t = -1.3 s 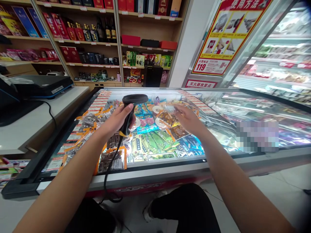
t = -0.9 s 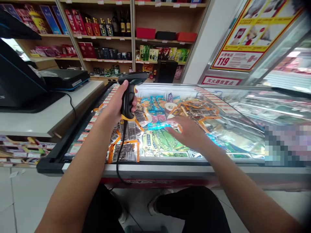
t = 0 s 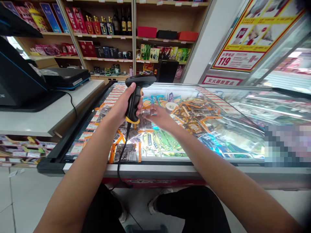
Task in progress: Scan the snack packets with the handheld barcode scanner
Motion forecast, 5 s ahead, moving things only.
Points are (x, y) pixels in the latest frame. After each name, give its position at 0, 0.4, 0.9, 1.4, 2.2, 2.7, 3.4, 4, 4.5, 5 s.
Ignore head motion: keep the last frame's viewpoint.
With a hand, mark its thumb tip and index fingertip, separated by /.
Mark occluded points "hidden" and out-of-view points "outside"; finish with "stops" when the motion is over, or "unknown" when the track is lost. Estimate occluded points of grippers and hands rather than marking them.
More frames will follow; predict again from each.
black handheld barcode scanner: (136, 95) (160, 116) (159, 114) (137, 96) (141, 99) (161, 118) (153, 107) (129, 88) (141, 95) (156, 110)
orange-edged snack packet: (146, 120) (182, 102) (187, 102) hidden hidden hidden hidden hidden hidden hidden
orange-edged snack packet: (126, 153) (126, 153) (126, 153) (126, 153) (152, 128) (191, 105) (214, 105) hidden hidden hidden
orange-edged snack packet: hidden hidden hidden hidden hidden hidden hidden (139, 126) (155, 117) (179, 110)
left hand: (137, 78)/(143, 97) (168, 114)/(158, 124) (166, 112)/(157, 126) (136, 79)/(143, 96) (143, 82)/(149, 100) (166, 119)/(155, 129) (160, 103)/(152, 114) (122, 71)/(137, 88) (141, 81)/(147, 97) (161, 107)/(152, 117)
right hand: (142, 115)/(147, 112) (183, 99)/(190, 102) (188, 98)/(192, 101) (199, 128)/(199, 128) (155, 127)/(159, 122) (193, 102)/(193, 103) (217, 104)/(218, 102) (141, 131)/(145, 128) (155, 115)/(161, 111) (175, 105)/(182, 105)

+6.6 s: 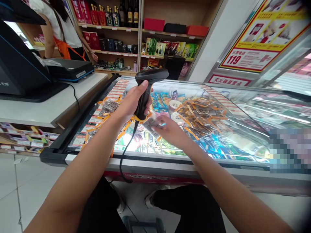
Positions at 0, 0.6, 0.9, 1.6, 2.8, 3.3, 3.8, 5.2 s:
black handheld barcode scanner: (146, 90) (159, 104) (159, 104) (159, 103) (126, 80) (160, 103) (166, 112) (126, 87)
orange-edged snack packet: (152, 125) (190, 102) (192, 102) (229, 116) hidden hidden hidden hidden
orange-edged snack packet: hidden hidden hidden hidden (142, 109) (180, 102) (187, 97) hidden
left hand: (151, 75)/(153, 92) (163, 106)/(155, 118) (163, 105)/(155, 121) (163, 103)/(154, 115) (125, 62)/(137, 80) (167, 103)/(158, 111) (170, 118)/(161, 122) (129, 70)/(129, 84)
right hand: (153, 126)/(155, 123) (176, 105)/(181, 103) (178, 105)/(184, 103) (214, 117)/(226, 110) (144, 106)/(142, 103) (178, 101)/(184, 101) (186, 101)/(192, 102) (189, 107)/(186, 106)

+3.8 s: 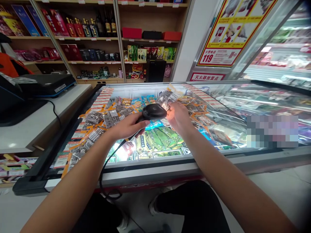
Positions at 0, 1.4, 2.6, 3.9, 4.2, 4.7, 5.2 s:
black handheld barcode scanner: (148, 116) (106, 97) (133, 108) (118, 100) (133, 104) (145, 116) (143, 113)
orange-edged snack packet: hidden (126, 118) (146, 108) hidden hidden hidden hidden
orange-edged snack packet: hidden hidden (130, 135) (131, 133) (155, 107) (169, 98) (171, 98)
left hand: (152, 122)/(145, 127) (105, 81)/(109, 94) (137, 103)/(134, 112) (121, 90)/(123, 100) (138, 104)/(133, 113) (148, 123)/(142, 125) (146, 121)/(139, 123)
right hand: (167, 103)/(173, 103) (170, 108)/(168, 108) (150, 101)/(151, 97) (130, 134)/(135, 125) (155, 103)/(161, 101) (166, 95)/(172, 94) (170, 94)/(174, 94)

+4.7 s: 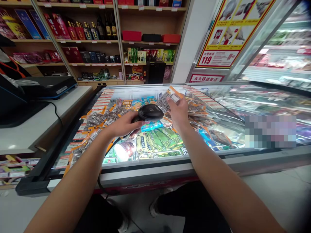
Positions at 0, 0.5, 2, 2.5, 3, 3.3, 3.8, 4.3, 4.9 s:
black handheld barcode scanner: (145, 116) (143, 114) (130, 104) (146, 117) (145, 117) (142, 112) (116, 98) (111, 99) (115, 98)
orange-edged snack packet: hidden hidden (156, 99) (166, 99) (167, 99) (170, 97) hidden hidden hidden
orange-edged snack packet: hidden hidden hidden hidden hidden hidden hidden (128, 106) (140, 103)
left hand: (148, 123)/(142, 126) (146, 122)/(139, 124) (135, 105)/(131, 110) (148, 124)/(143, 126) (146, 125)/(142, 126) (146, 119)/(138, 125) (117, 88)/(120, 98) (113, 91)/(114, 98) (119, 92)/(117, 98)
right hand: (166, 97)/(171, 95) (170, 95)/(173, 95) (158, 95)/(160, 92) (169, 96)/(170, 93) (169, 97)/(171, 93) (174, 93)/(177, 89) (189, 109)/(187, 109) (130, 106)/(129, 101) (145, 101)/(145, 99)

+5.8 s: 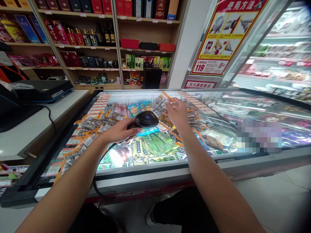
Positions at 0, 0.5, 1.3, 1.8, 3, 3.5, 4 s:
black handheld barcode scanner: (142, 122) (134, 114) (98, 101) (117, 104) (122, 108) (104, 102) (88, 97)
orange-edged snack packet: (162, 105) (186, 101) hidden hidden hidden hidden hidden
left hand: (143, 131)/(139, 131) (138, 120)/(133, 122) (97, 90)/(101, 101) (121, 101)/(120, 108) (126, 106)/(125, 112) (103, 90)/(109, 102) (86, 86)/(94, 99)
right hand: (167, 101)/(166, 105) (191, 103)/(187, 100) (119, 118)/(120, 115) unknown

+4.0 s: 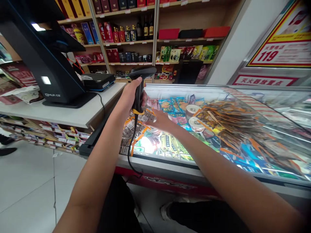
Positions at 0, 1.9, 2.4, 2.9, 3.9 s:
black handheld barcode scanner: (139, 86) hidden (147, 139) (152, 138) (143, 99)
bunch of orange-edged snack packets: hidden (149, 134) (155, 134) (161, 134) (165, 127)

